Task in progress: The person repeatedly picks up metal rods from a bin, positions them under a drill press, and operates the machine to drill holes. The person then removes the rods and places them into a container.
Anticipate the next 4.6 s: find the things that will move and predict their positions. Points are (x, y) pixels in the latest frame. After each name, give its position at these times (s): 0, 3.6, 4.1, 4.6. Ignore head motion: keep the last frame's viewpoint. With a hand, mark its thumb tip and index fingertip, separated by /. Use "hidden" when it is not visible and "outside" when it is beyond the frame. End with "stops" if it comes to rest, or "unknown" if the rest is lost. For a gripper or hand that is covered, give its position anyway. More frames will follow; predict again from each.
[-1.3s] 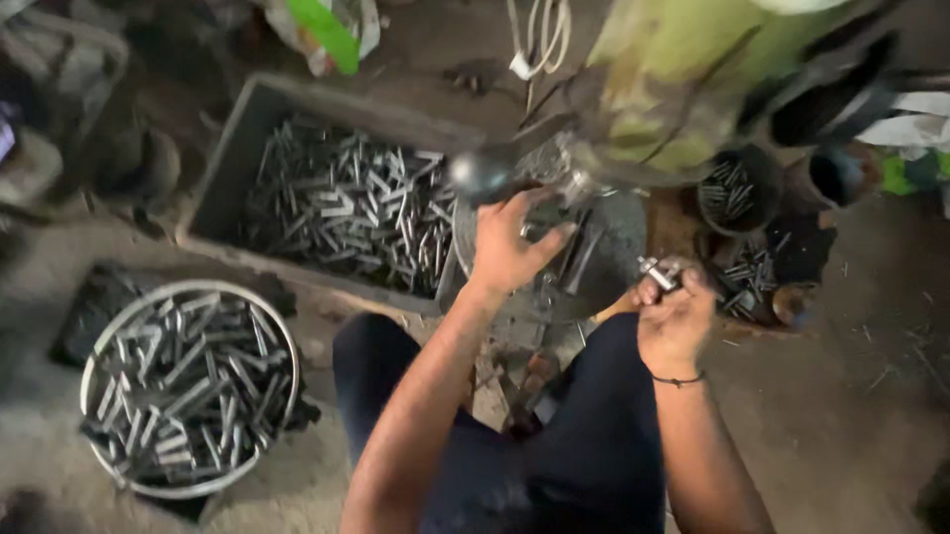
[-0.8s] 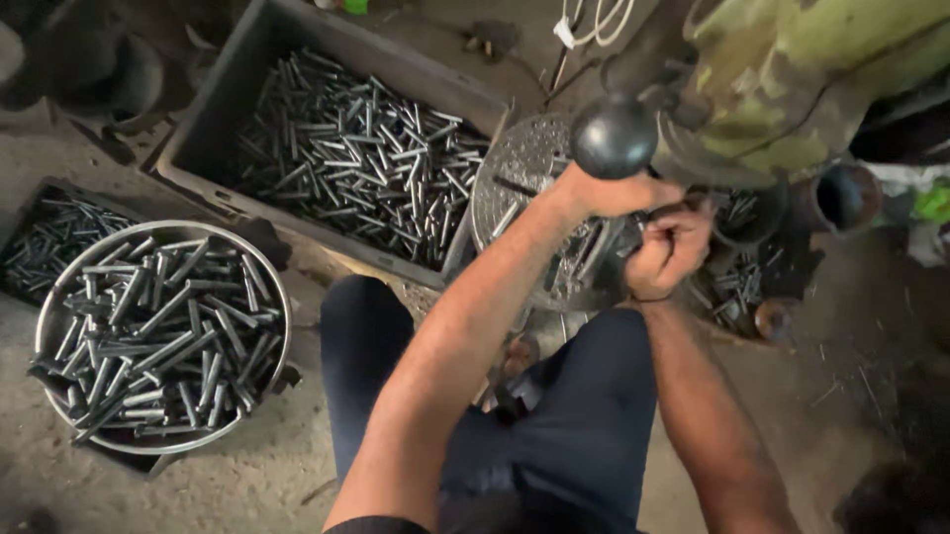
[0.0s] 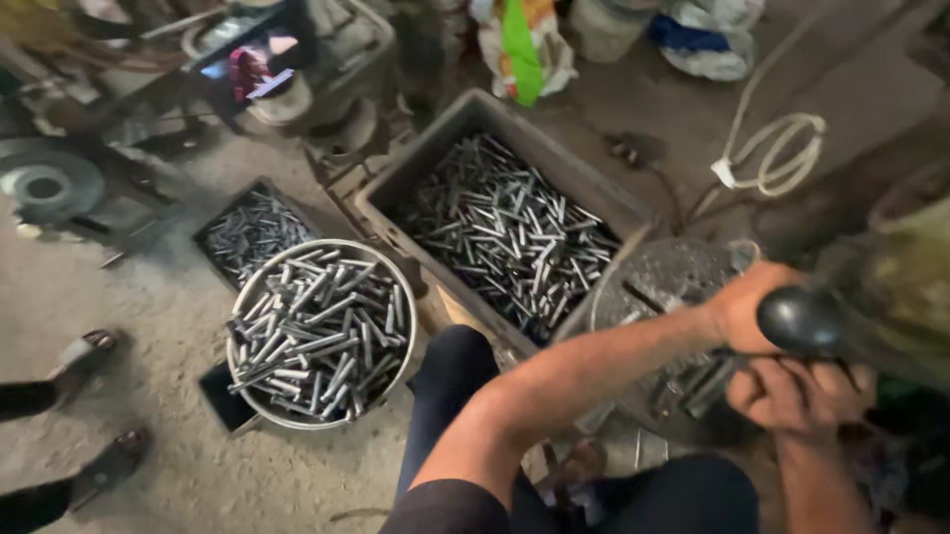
right hand: (751, 367)/(762, 370) (765, 508)/(760, 510) (760, 509)/(758, 510) (754, 503)/(754, 505)

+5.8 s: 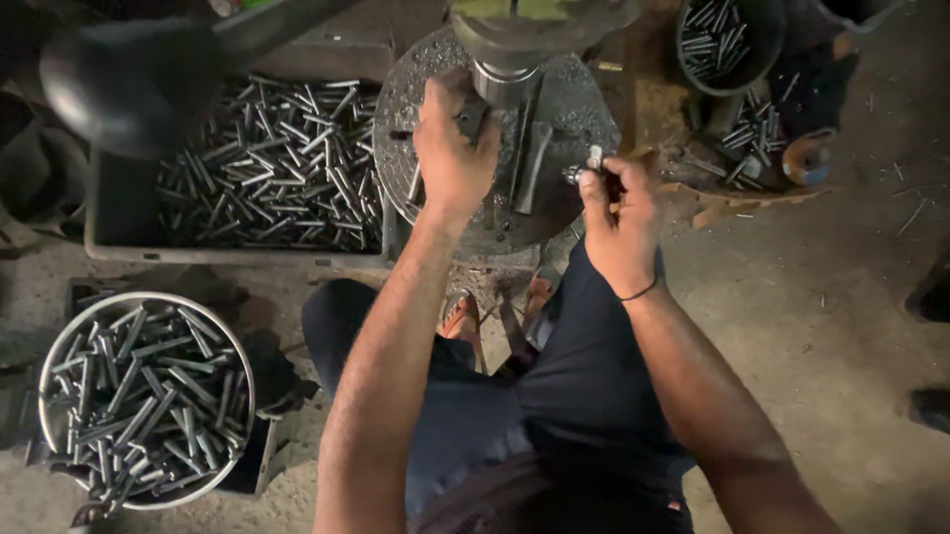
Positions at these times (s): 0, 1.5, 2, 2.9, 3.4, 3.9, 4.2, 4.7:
flat steel drift wedge: (531, 168) (650, 88) (646, 93) (687, 100) (583, 117) (605, 143) (537, 160) (535, 165)
right hand: (581, 180)/(590, 166) (626, 132)/(624, 113) (568, 134)/(567, 139) (604, 136)/(602, 147) (582, 149)/(583, 155) (589, 156)/(592, 145) (538, 174)/(557, 162) (563, 177)/(593, 156)

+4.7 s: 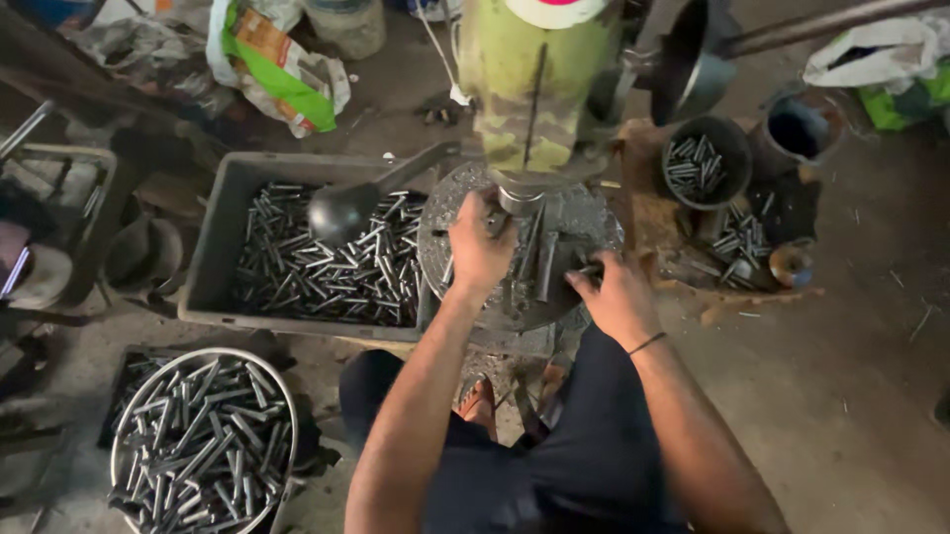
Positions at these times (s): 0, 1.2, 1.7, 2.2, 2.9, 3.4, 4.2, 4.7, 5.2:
small steel drill chuck: (589, 271) hidden hidden hidden hidden (575, 210) (488, 244) (485, 246) (539, 224)
left hand: (513, 218)/(497, 191) (528, 210)/(517, 181) (524, 207)/(514, 173) (528, 217)/(521, 194) (526, 216)/(511, 189) (526, 218)/(511, 187) (526, 215)/(519, 184) (526, 218)/(522, 187) (529, 217)/(518, 201)
right hand: (571, 275)/(596, 259) (517, 221)/(514, 220) (538, 202)/(540, 202) (589, 177)/(579, 188) (577, 182)/(569, 188) (602, 176)/(599, 185) (527, 249)/(506, 229) (519, 231)/(523, 223) (553, 228)/(567, 221)

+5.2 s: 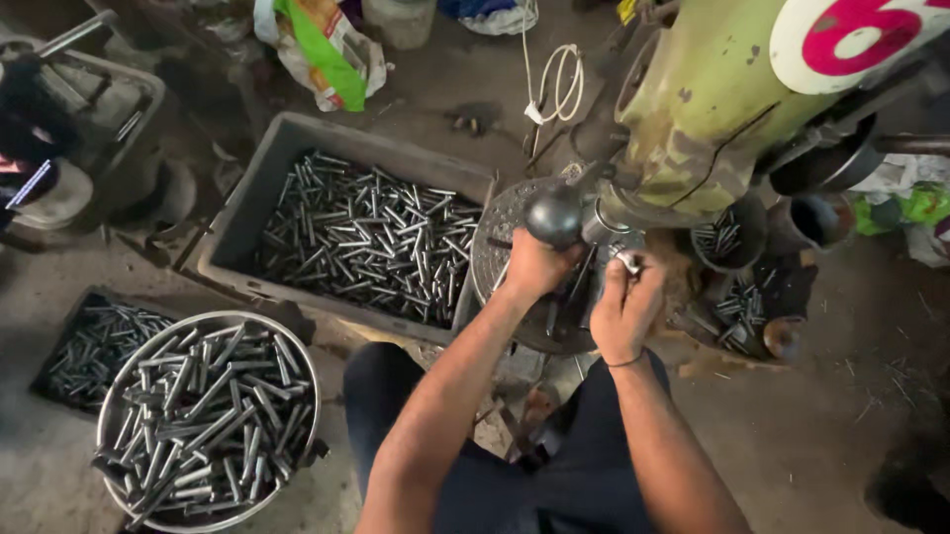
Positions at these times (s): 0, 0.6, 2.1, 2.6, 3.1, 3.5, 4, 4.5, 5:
small steel drill chuck: (628, 261) (573, 258) (615, 242) (614, 239) (616, 240) (619, 238) (628, 260) stops
left hand: (581, 248)/(573, 230) (575, 247)/(570, 231) (583, 240)/(576, 214) (579, 244)/(569, 221) (580, 245)/(573, 223) (575, 246)/(569, 220) (576, 247)/(570, 212) (576, 248)/(569, 206) (577, 248)/(573, 219)
right hand: (610, 265)/(624, 261) (569, 253)/(576, 243) (625, 226)/(621, 207) (647, 210)/(621, 217) (646, 214)/(620, 226) (633, 218)/(619, 230) (655, 230)/(634, 244) (654, 242)/(630, 254) (648, 254)/(636, 251)

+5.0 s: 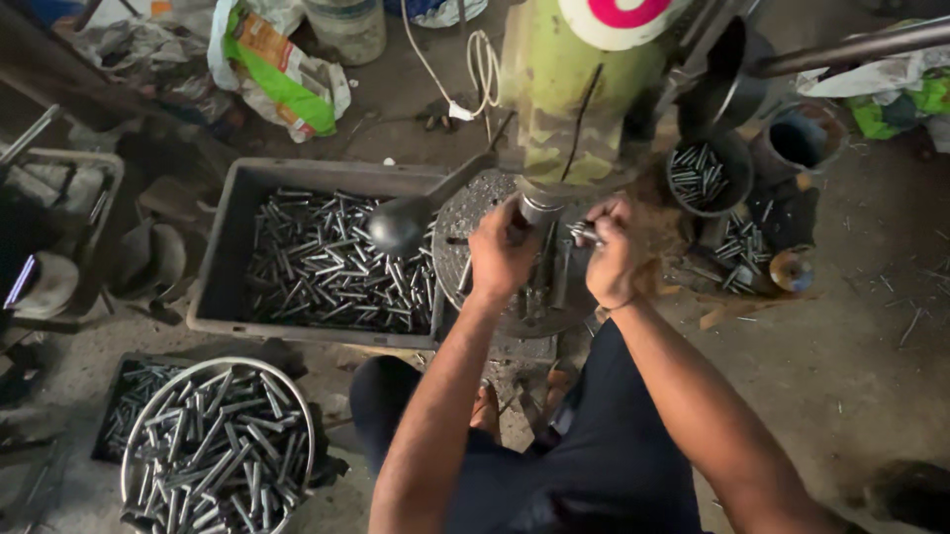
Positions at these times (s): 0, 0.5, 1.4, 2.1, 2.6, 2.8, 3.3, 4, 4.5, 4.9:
small steel drill chuck: (588, 233) (579, 229) (577, 244) (596, 227) (602, 219) (581, 218) hidden hidden (570, 241) (560, 259)
left hand: (536, 228)/(525, 200) (535, 231)/(523, 213) (526, 235)/(519, 223) (534, 231)/(525, 225) (538, 228)/(532, 219) (536, 234)/(521, 203) (548, 214)/(530, 186) (550, 211)/(529, 179) (576, 210)/(568, 171) (530, 233)/(528, 182)
right hand: (608, 219)/(596, 218) (569, 224)/(569, 222) (571, 234)/(570, 231) (594, 212)/(592, 210) (628, 198)/(612, 202) (599, 194)/(589, 202) (576, 200)/(565, 197) (567, 191)/(573, 183) (564, 256)/(554, 250) (556, 272)/(548, 266)

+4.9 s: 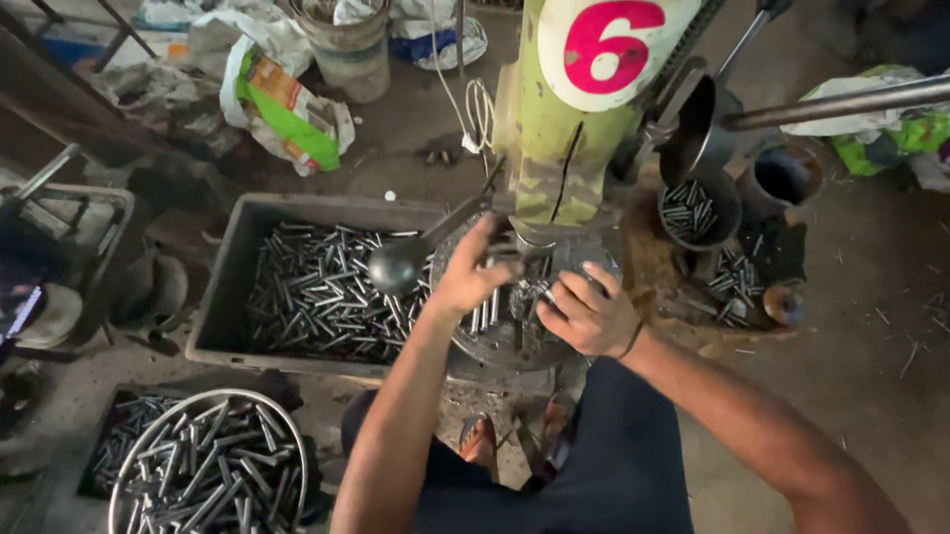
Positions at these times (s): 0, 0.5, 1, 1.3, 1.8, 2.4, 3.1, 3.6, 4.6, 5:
small steel drill chuck: (552, 295) (572, 268) (568, 271) (558, 279) (570, 265) (583, 250) (581, 260) (572, 260) (554, 261) hidden
left hand: (523, 269)/(521, 220) (566, 244)/(564, 222) (554, 256)/(554, 213) (551, 257)/(549, 203) (559, 247)/(563, 225) (573, 234)/(561, 198) (579, 229)/(565, 189) (580, 232)/(559, 190) (562, 239)/(546, 178) (561, 238)/(562, 198)
right hand: (549, 308)/(541, 302) (574, 239)/(566, 253) (574, 244)/(564, 257) (576, 248)/(561, 261) (573, 238)/(587, 216) (590, 222)/(579, 218) (583, 218)/(578, 233) (559, 216)/(572, 195) (567, 220)/(556, 222) (567, 225)/(576, 206)

